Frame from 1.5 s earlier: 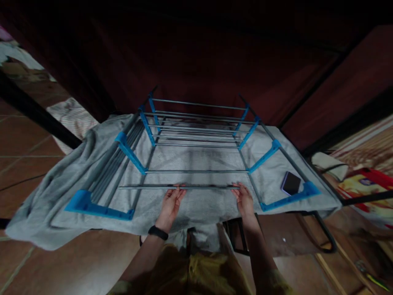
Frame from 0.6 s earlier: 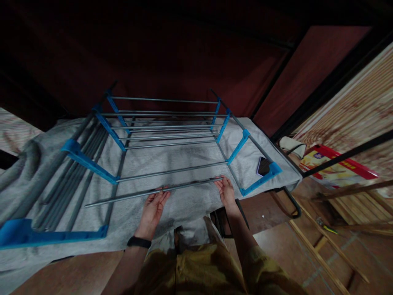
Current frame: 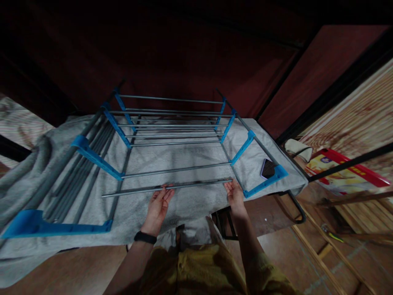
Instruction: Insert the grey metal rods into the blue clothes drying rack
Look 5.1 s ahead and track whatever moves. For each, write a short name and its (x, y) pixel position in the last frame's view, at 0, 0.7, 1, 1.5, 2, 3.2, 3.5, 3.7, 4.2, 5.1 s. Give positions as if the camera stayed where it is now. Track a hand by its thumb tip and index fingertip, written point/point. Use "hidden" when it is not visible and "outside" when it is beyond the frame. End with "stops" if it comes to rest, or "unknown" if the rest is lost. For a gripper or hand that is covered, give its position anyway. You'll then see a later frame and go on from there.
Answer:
grey metal rod: (177, 186) (177, 189) (179, 189) (179, 188) (179, 188) (181, 189) (183, 188) (185, 188) stops
left hand: (167, 188)/(161, 193) (171, 189)/(169, 191) (171, 189)/(169, 191) (167, 187)/(166, 192) (154, 188)/(153, 191) (155, 188)/(151, 197) (151, 189)/(150, 194) (147, 191)/(149, 191) (145, 190)/(146, 195) (158, 192)/(152, 192)

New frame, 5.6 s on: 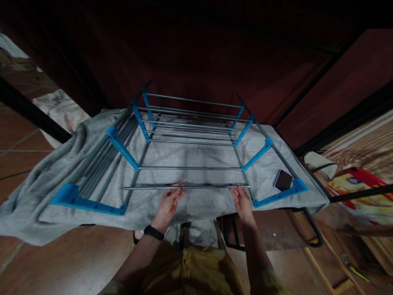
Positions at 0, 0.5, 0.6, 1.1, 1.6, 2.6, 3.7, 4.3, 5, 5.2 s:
grey metal rod: (192, 187) (184, 186) (183, 186) (182, 181) (181, 183) (186, 184) (197, 184) (199, 186) (207, 188) (205, 188)
left hand: (181, 188)/(177, 187) (176, 186)/(170, 187) (176, 186)/(171, 187) (178, 182)/(175, 182) (180, 183)/(177, 184) (182, 186)/(177, 186) (183, 187)/(181, 187) (157, 187)/(159, 185) (159, 187)/(160, 187) (150, 188)/(154, 185)

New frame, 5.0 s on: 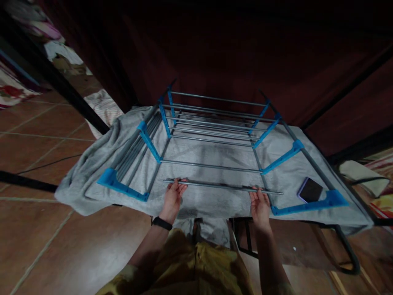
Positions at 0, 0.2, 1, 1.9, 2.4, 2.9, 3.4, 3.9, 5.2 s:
grey metal rod: (222, 187) (220, 186) (219, 186) (215, 186) (212, 183) (204, 179) (193, 170) (180, 167) (206, 101)
left hand: (177, 180)/(178, 180) (169, 180)/(173, 177) (176, 177)/(173, 181) (193, 180)/(186, 182) (196, 179)/(190, 180) (208, 179)/(204, 178) (200, 173)/(193, 165) (205, 175)/(199, 168) (195, 179)/(197, 171)
right hand: (258, 189)/(260, 192) (259, 188)/(261, 194) (259, 187)/(261, 196) (260, 189)/(259, 191) (260, 188)/(258, 195) (259, 188)/(258, 192) (252, 189)/(254, 190) (239, 191)/(241, 190) (227, 186)/(226, 188)

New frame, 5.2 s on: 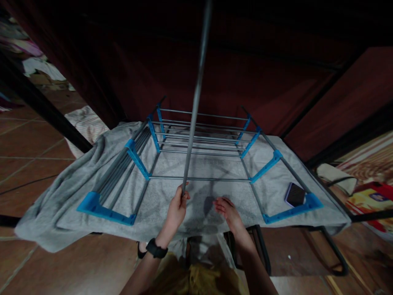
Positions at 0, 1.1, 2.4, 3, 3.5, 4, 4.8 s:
grey metal rod: (194, 119) (204, 189) (205, 198) (206, 196) (205, 197) (209, 194) (207, 191)
left hand: (187, 195)/(188, 186) (166, 205)/(175, 198) (159, 203)/(164, 197) (158, 196)/(151, 194) (158, 194)/(152, 195) (160, 195)/(156, 195) (163, 196)/(159, 193)
right hand: (219, 199)/(219, 201) (230, 196)/(232, 196) (242, 195)/(243, 198) (241, 197)/(243, 199) (242, 196)/(243, 199) (240, 194)/(241, 198) (241, 188)/(244, 192)

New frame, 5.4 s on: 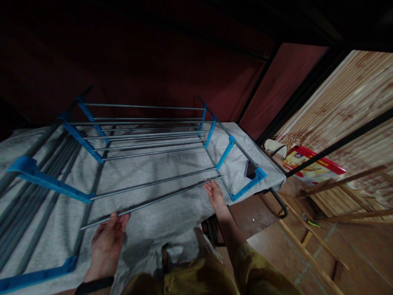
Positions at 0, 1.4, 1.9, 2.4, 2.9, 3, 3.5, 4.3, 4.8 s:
grey metal rod: (174, 194) (171, 195) (171, 193) (170, 193) (167, 192) (167, 191) (166, 196) (169, 199) (169, 198)
left hand: (122, 215)/(111, 222) (117, 214)/(113, 218) (117, 217)/(115, 215) (116, 214)/(108, 222) (113, 217)/(111, 220) (115, 217)/(111, 220) (117, 217)/(113, 216) (113, 210)/(108, 215) (102, 215)/(104, 214)
right hand: (210, 178)/(212, 183) (208, 177)/(211, 183) (206, 177)/(209, 180) (207, 174)/(208, 178) (207, 170)/(209, 176) (207, 169)/(210, 176) (209, 176)/(209, 178) (216, 185)/(217, 188) (215, 185)/(216, 188)

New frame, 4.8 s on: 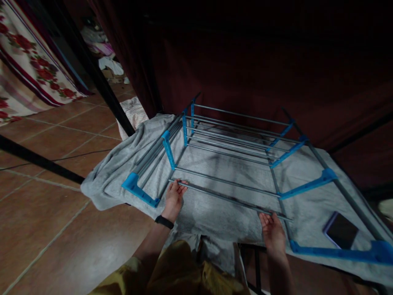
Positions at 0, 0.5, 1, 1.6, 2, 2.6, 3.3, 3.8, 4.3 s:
grey metal rod: (221, 196) (222, 196) (222, 195) (220, 194) (219, 187) (226, 187) (226, 187) (221, 184) (222, 183)
left hand: (177, 180)/(179, 181) (177, 181)/(177, 180) (182, 181)/(181, 181) (190, 186)/(185, 186) (187, 185)/(182, 185) (188, 186)/(182, 187) (190, 188)/(185, 187) (189, 182)/(184, 182) (187, 176)/(183, 177)
right hand: (272, 212)/(272, 216) (272, 212)/(270, 214) (273, 212)/(273, 215) (272, 209)/(271, 212) (273, 191)/(272, 197) (272, 185)/(272, 193) (273, 183)/(273, 191) (273, 184)/(272, 190) (271, 188)/(271, 191)

